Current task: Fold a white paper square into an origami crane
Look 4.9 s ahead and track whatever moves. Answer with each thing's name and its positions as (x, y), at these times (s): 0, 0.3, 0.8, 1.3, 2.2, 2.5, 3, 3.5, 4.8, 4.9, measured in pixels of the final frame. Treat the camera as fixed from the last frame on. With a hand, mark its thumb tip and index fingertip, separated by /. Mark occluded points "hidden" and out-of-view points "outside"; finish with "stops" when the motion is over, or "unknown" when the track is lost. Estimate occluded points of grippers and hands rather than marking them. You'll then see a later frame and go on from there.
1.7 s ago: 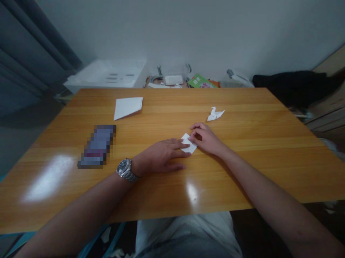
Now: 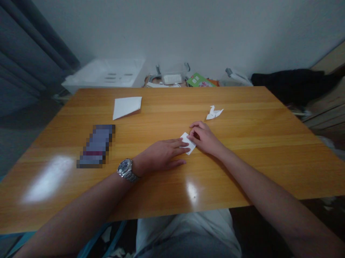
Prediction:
left hand: (184, 163)/(191, 151) (184, 164)/(191, 152) (182, 165)/(192, 154) (181, 166)/(191, 155) (180, 170)/(191, 160) (179, 173)/(190, 160) (180, 172)/(191, 156) (181, 171)/(190, 156) (182, 168)/(190, 152) (182, 168)/(190, 152)
right hand: (189, 136)/(192, 138) (189, 136)/(192, 138) (190, 144)/(190, 137) (190, 142)/(190, 137) (190, 143)/(193, 135) (190, 143)/(192, 136) (191, 139)/(192, 135) (193, 135)/(192, 135) (190, 134)/(191, 130) (190, 134)/(191, 130)

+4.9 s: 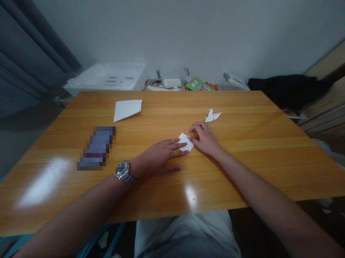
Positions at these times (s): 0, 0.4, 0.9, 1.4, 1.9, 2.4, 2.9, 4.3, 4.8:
left hand: (181, 169)/(189, 154) (180, 170)/(189, 157) (180, 171)/(190, 153) (181, 164)/(187, 151) (182, 162)/(186, 147) (183, 159)/(186, 144) (179, 152)/(179, 148) (180, 144)/(178, 144) (180, 146)/(180, 145)
right hand: (190, 136)/(190, 132) (190, 136)/(190, 133) (190, 135)/(190, 133) (191, 135)/(190, 133) (189, 140)/(188, 135) (188, 143)/(185, 139) (188, 146)/(184, 143) (187, 147)/(183, 147) (187, 144)/(185, 146)

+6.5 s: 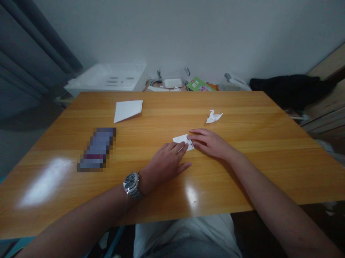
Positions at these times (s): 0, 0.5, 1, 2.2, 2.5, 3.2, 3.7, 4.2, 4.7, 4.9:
left hand: (190, 164)/(189, 146) (191, 165)/(189, 147) (191, 164)/(189, 147) (188, 162)/(190, 148) (187, 161)/(189, 147) (189, 166)/(190, 149) (184, 160)/(184, 144) (183, 157)/(183, 142) (181, 157)/(183, 143) (180, 159)/(183, 145)
right hand: (194, 143)/(187, 138) (193, 144)/(186, 138) (194, 142)/(187, 137) (193, 147)/(185, 139) (193, 147)/(185, 140) (194, 150)/(186, 140) (193, 146)/(187, 135) (191, 143)/(187, 131) (189, 150)/(182, 137) (189, 150)/(182, 137)

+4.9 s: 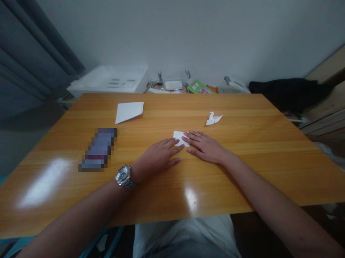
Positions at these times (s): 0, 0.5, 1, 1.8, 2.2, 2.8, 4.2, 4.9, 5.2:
left hand: (181, 160)/(183, 146) (181, 159)/(185, 147) (182, 159)/(184, 147) (184, 159)/(184, 144) (184, 158)/(184, 143) (184, 158)/(185, 144) (178, 153)/(179, 141) (178, 155)/(180, 143) (177, 157)/(181, 145)
right hand: (189, 151)/(183, 138) (189, 154)/(182, 140) (190, 144)/(185, 134) (189, 148)/(183, 136) (191, 141)/(187, 132) (191, 140)/(188, 130) (188, 160)/(181, 147) (189, 160)/(182, 151) (189, 161)/(182, 152)

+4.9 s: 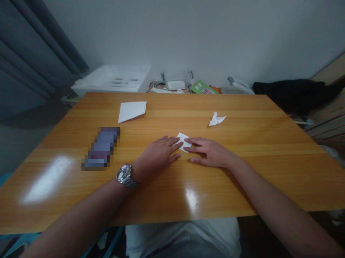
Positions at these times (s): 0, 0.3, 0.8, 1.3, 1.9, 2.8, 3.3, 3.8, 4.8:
left hand: (180, 155)/(182, 143) (179, 157)/(183, 145) (181, 159)/(184, 147) (182, 157)/(184, 147) (180, 153)/(183, 143) (179, 150)/(182, 145) (181, 150)/(182, 144) (180, 142)/(180, 142) (185, 158)/(189, 148)
right hand: (191, 161)/(184, 151) (191, 162)/(184, 152) (193, 162)/(185, 154) (194, 147)/(188, 142) (193, 148)/(187, 145) (192, 150)/(188, 147) (191, 147)/(189, 148) (191, 144)/(191, 140) (192, 143)/(189, 138)

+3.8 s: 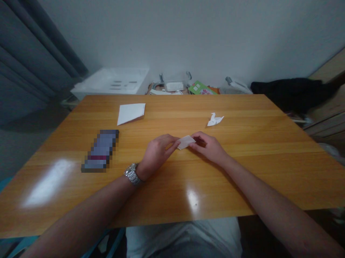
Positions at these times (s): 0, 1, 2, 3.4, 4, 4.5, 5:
left hand: (179, 143)/(179, 143) (184, 158)/(188, 149) (180, 152)/(184, 146) (185, 161)/(192, 153) stops

